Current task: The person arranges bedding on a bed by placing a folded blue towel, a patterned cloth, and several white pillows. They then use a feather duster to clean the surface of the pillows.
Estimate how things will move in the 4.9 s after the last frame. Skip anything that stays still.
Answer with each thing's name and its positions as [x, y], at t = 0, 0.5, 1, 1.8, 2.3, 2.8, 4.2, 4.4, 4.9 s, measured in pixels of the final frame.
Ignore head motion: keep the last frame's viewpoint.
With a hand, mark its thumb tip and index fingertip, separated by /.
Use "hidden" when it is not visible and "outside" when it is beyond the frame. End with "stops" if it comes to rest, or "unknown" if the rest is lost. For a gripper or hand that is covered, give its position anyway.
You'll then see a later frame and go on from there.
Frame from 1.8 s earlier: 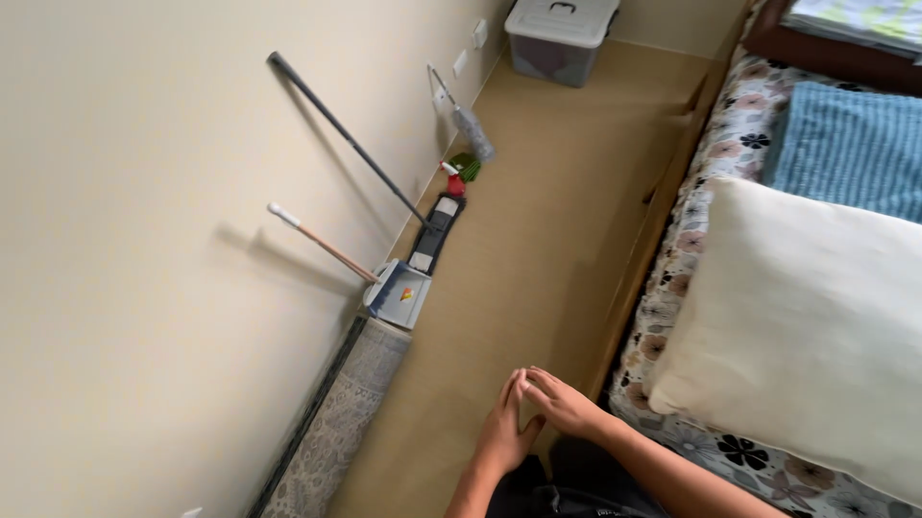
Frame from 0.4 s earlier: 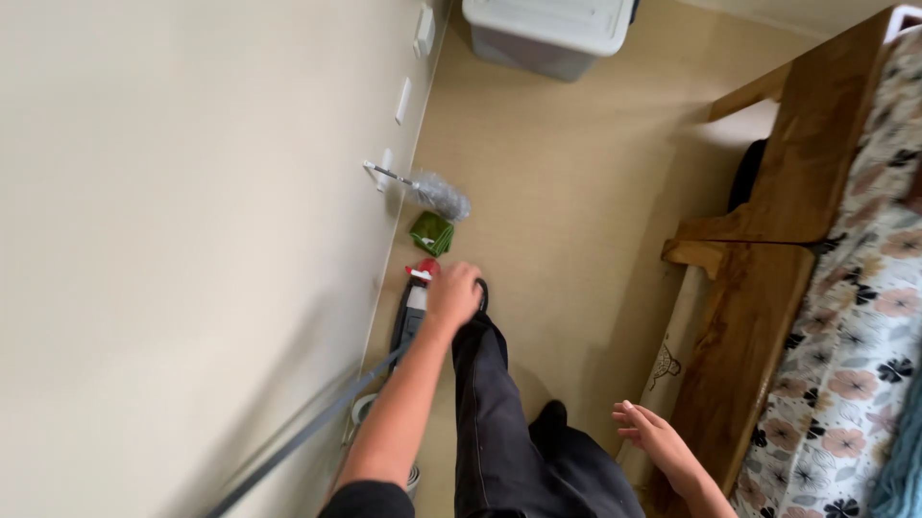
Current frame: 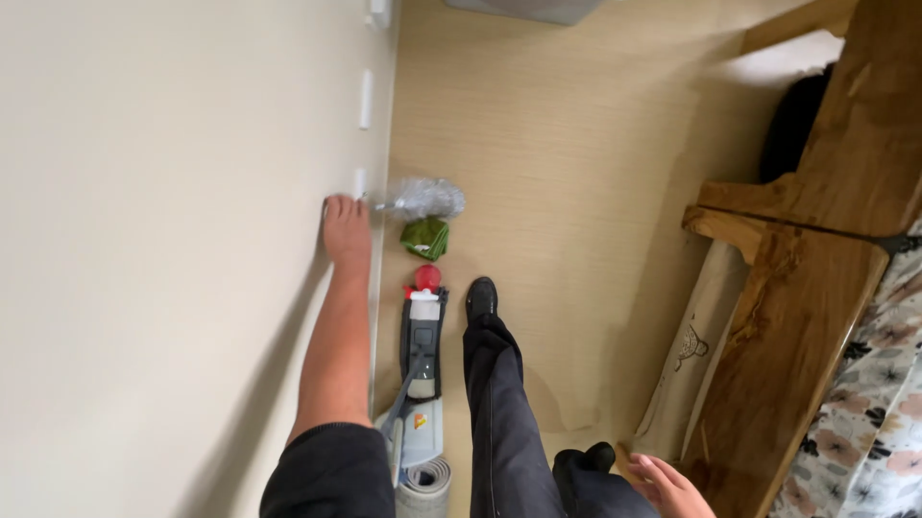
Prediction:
gray feather duster: [403, 199] [518, 269] outside outside outside outside outside outside outside
left hand: [360, 219]/[356, 202] [501, 389]/[489, 394] outside outside outside outside outside outside outside
right hand: [649, 458]/[634, 456] [624, 517]/[607, 501] outside outside outside outside outside outside outside

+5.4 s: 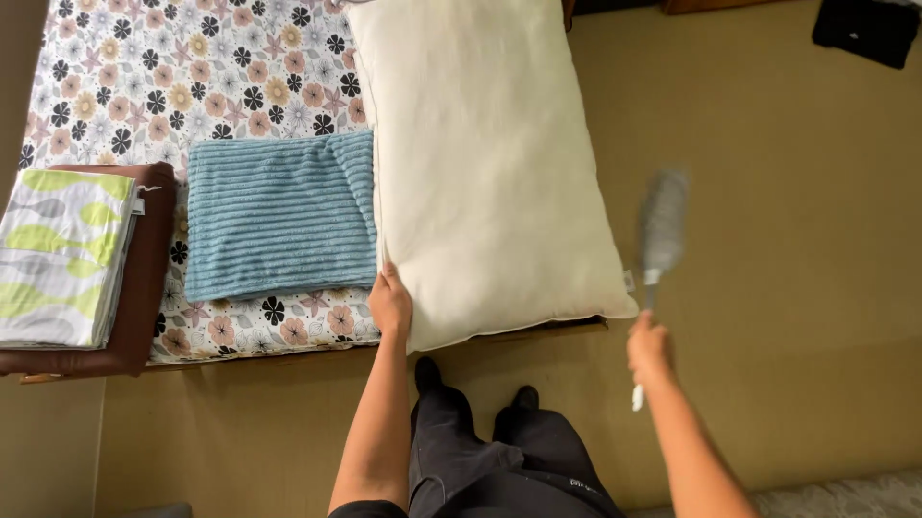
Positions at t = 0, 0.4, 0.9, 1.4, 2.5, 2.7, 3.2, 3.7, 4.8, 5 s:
gray feather duster: [658, 250] [470, 223] [474, 200] [473, 178] [550, 12] [551, 121] [566, 25] outside outside [363, 90]
cream pillow: [487, 165] [466, 161] [447, 179] [461, 166] [487, 152] [484, 158] [489, 159] [483, 150] [513, 90] [495, 87]
left hand: [386, 264]/[394, 273] [381, 266]/[391, 283] [406, 224]/[384, 199] [448, 189]/[425, 166] [457, 190]/[434, 168] [458, 194]/[433, 173] [461, 190]/[435, 165] [469, 193]/[440, 169] [468, 212]/[468, 202] [425, 251]/[445, 235]
right hand: [642, 309]/[628, 332] [525, 292]/[530, 311] [533, 278]/[542, 295] [557, 226]/[568, 244] [590, 112]/[608, 126] [620, 174]/[630, 183] [589, 118]/[591, 141] [592, 96]/[589, 107] [511, 169]/[516, 129] [458, 219]/[453, 230]

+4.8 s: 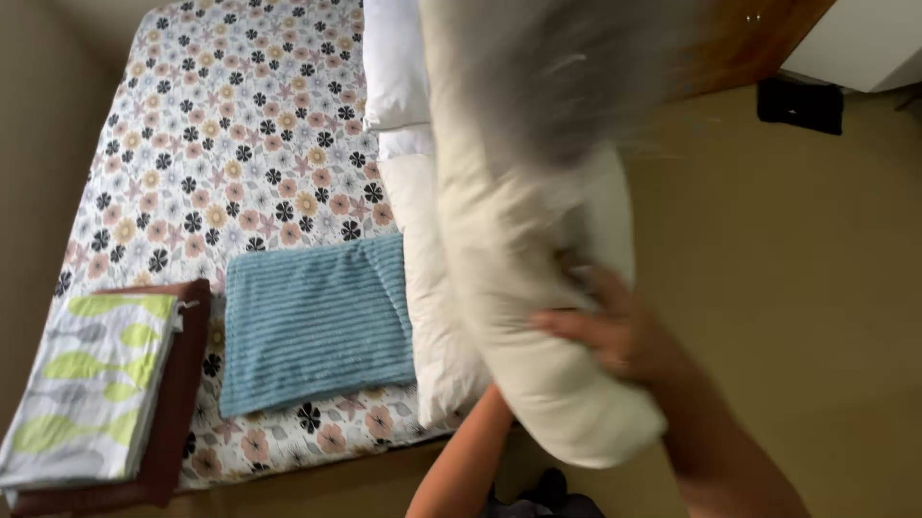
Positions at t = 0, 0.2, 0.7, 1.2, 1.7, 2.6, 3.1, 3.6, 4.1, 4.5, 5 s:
gray feather duster: [555, 101] [396, 233] [458, 444] [474, 418] [553, 361] [499, 259] [495, 217] [429, 208] [486, 124] [606, 162] [630, 191]
cream pillow: [533, 216] [516, 210] [522, 251] [501, 256] [503, 252] [502, 244] [513, 244] [513, 231] [517, 249] [488, 271] [496, 261]
left hand: [498, 320]/[496, 305] [457, 364]/[476, 343] [428, 384]/[449, 373] [409, 398]/[437, 382] [421, 397]/[429, 416] [506, 330]/[480, 293] [530, 347]/[503, 320] [539, 341]/[520, 310] [488, 352]/[458, 335] [393, 393]/[398, 410] [401, 276]/[404, 275]
right hand: [540, 315]/[541, 270] [489, 343]/[485, 352] [595, 459]/[597, 453] [565, 485]/[575, 490] [591, 472]/[598, 470] [615, 331]/[614, 331] [616, 240]/[614, 241] [560, 192]/[562, 193] [593, 173]/[597, 181] [652, 236]/[659, 253] [608, 266]/[612, 284]

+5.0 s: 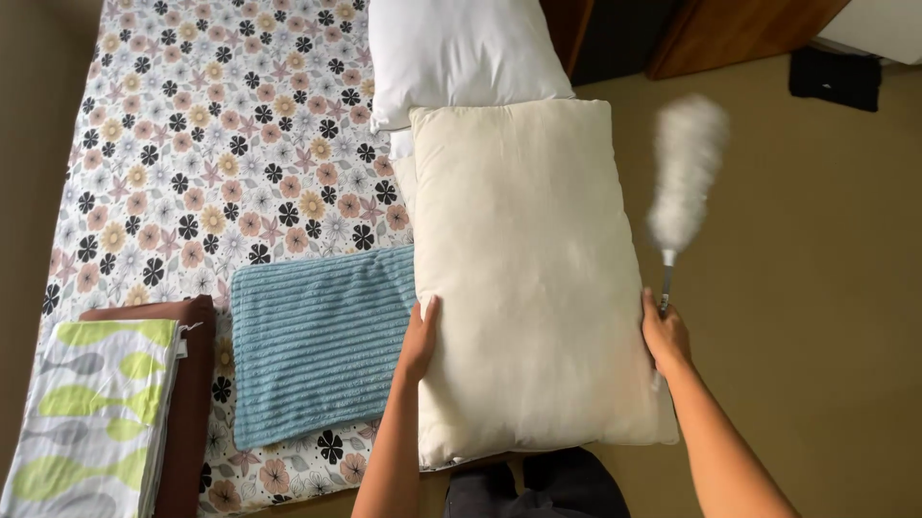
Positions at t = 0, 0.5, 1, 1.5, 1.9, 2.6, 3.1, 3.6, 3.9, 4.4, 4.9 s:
gray feather duster: [677, 210] [650, 236] [598, 140] [676, 181] [672, 244] [603, 144] [503, 244] [544, 288] [696, 193] [612, 269] [494, 244]
cream pillow: [530, 281] [540, 295] [535, 316] [546, 319] [534, 321] [530, 320] [532, 317] [537, 306] [534, 303] [540, 329] [569, 327]
left hand: [431, 298]/[430, 293] [459, 333]/[453, 331] [457, 377]/[458, 376] [460, 380]/[460, 377] [454, 374]/[456, 373] [447, 372]/[450, 375] [439, 368]/[445, 372] [434, 363]/[435, 378] [430, 374]/[435, 378] [447, 487]/[465, 479] [456, 498]/[480, 481]
right hand: [649, 290]/[649, 306] [684, 337]/[684, 344] [641, 192]/[649, 212] [703, 237]/[704, 256] [690, 295]/[685, 314] [675, 211]/[675, 215] [621, 318]/[620, 308] [677, 318]/[681, 319] [699, 298]/[690, 316] [680, 371]/[671, 380] [620, 299]/[623, 301]

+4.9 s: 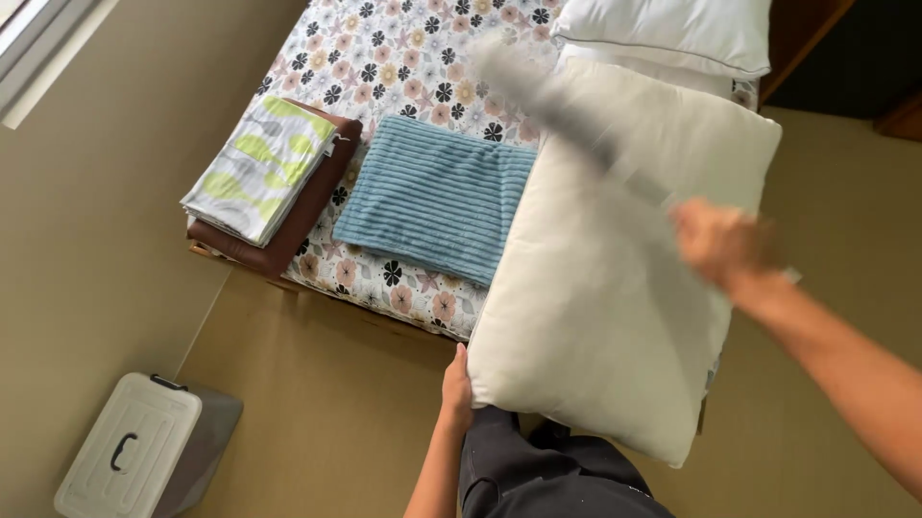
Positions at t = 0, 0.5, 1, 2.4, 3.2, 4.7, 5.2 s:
gray feather duster: [583, 132] [720, 82] [716, 242] [736, 235] [780, 99] [481, 288] [643, 384]
cream pillow: [622, 256] [604, 245] [606, 197] [600, 200] [612, 199] [581, 244] [583, 181]
left hand: [460, 345]/[484, 348] [453, 336]/[450, 342] [482, 279]/[464, 279] [475, 291]/[457, 292] [553, 307]/[531, 273] [459, 322]/[477, 324] [466, 260]/[496, 262]
right hand: [679, 223]/[682, 232] [743, 191]/[748, 225] [736, 315]/[736, 350] [718, 329]/[704, 347] [747, 186]/[734, 202] [533, 408]/[530, 374] [606, 480]/[606, 482]

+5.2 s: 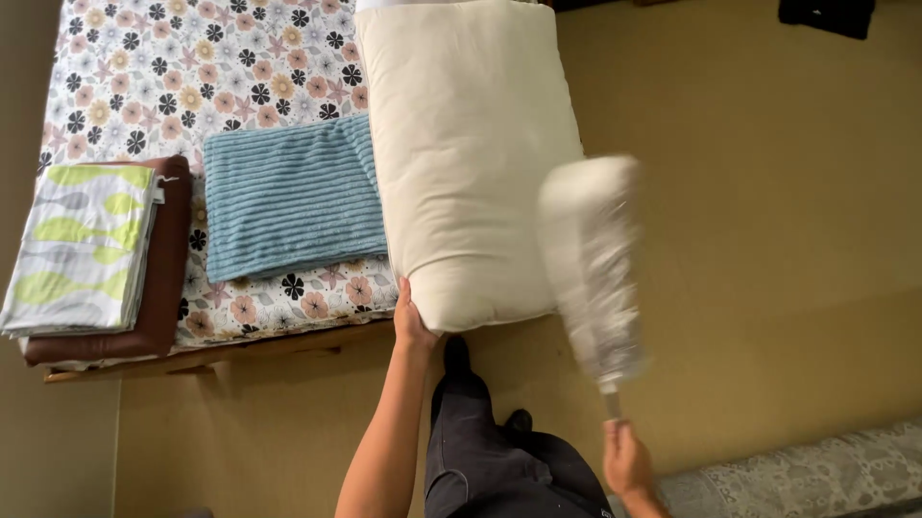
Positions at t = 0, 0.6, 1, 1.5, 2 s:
gray feather duster: [602, 319] [670, 257] [623, 177] [611, 104] [481, 155]
cream pillow: [478, 161] [480, 194] [508, 221] [400, 190] [312, 232]
left hand: [402, 276]/[430, 267] [393, 316]/[398, 316] [421, 234]/[417, 234] [291, 167]/[303, 172] [336, 282]/[291, 263]
right hand: [612, 418]/[612, 421] [656, 341]/[654, 363] [602, 236]/[607, 262] [506, 243]/[511, 258] [501, 248]/[511, 260]

